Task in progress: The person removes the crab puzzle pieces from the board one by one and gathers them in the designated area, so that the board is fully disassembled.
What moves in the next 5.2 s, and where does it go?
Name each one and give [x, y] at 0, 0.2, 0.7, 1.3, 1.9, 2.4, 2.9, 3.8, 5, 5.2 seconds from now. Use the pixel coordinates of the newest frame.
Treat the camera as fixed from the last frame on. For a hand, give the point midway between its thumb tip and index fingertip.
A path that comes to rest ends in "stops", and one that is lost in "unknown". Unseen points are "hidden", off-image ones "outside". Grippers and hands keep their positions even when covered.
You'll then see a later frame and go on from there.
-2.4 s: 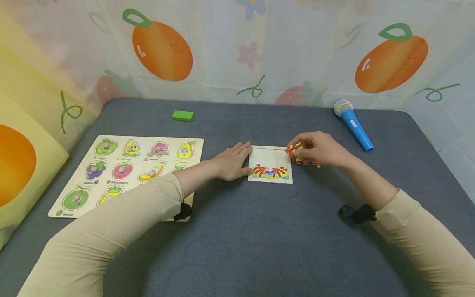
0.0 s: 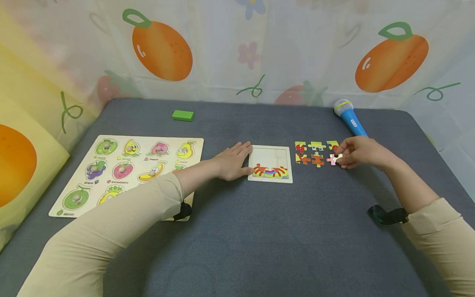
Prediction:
right hand: [329, 158] [330, 159] [332, 158] [332, 157] [324, 153] [307, 148] [286, 153] [259, 168] stops

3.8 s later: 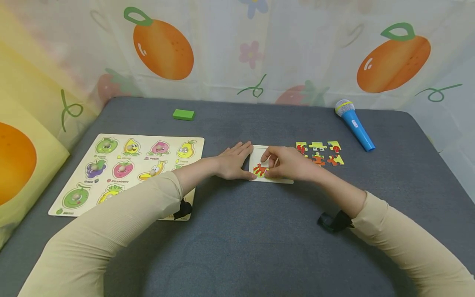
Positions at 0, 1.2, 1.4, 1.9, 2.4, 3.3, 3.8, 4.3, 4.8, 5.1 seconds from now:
crab left legs corner puzzle piece: [260, 171] [260, 171] [260, 171] [260, 171] [260, 170] [260, 168] [264, 167] [273, 164] [285, 159] [293, 162]
right hand: [259, 168] [257, 171] [258, 170] [258, 170] [258, 169] [256, 162] [261, 160] [269, 157] [280, 155] [289, 156]

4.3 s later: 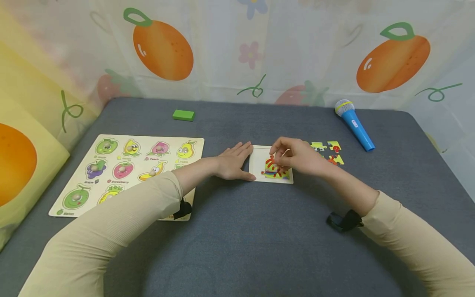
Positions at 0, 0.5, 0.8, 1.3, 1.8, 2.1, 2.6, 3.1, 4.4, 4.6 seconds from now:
crab left legs corner puzzle piece: [272, 164] [285, 159] [293, 162] [304, 164] [306, 172] [304, 172] stops
right hand: [269, 157] [280, 155] [288, 156] [300, 158] [300, 166] [299, 167] [300, 168] [300, 165] [276, 168] [271, 170]

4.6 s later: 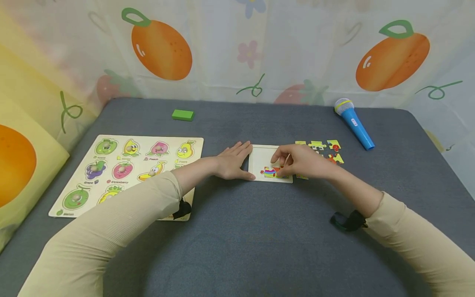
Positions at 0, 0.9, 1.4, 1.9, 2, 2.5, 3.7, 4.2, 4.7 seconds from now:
rainbow-striped crab belly puzzle piece: [270, 172] [270, 172] [270, 172] [270, 172] [269, 172] [269, 171] [282, 160] [296, 156] [310, 159]
right hand: [271, 169] [265, 173] [265, 173] [266, 172] [266, 172] [266, 172] [279, 158] [292, 156] [305, 157]

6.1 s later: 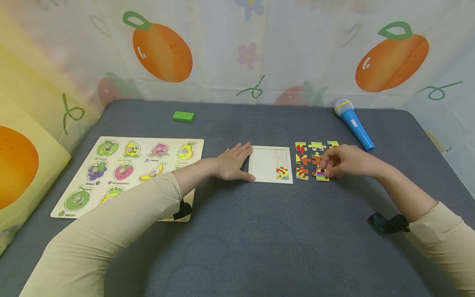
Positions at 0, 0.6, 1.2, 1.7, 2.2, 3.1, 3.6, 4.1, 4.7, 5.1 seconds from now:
right hand: [317, 172] [317, 174] [314, 168] [297, 167] [284, 170] [279, 172] [279, 172] [279, 171] stops

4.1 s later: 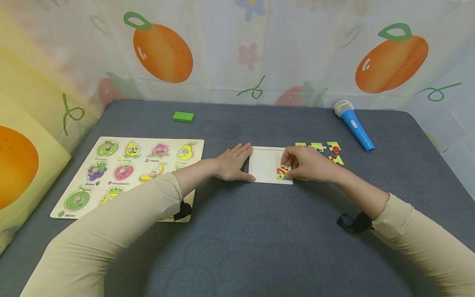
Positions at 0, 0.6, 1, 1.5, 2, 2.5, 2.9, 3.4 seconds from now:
crab right legs corner puzzle piece: [283, 172] [283, 171] [283, 171] [293, 164] [310, 159] [333, 166] [342, 173] hidden
right hand: [279, 171] [280, 171] [281, 168] [290, 159] [308, 154] [328, 159] [336, 163] unknown

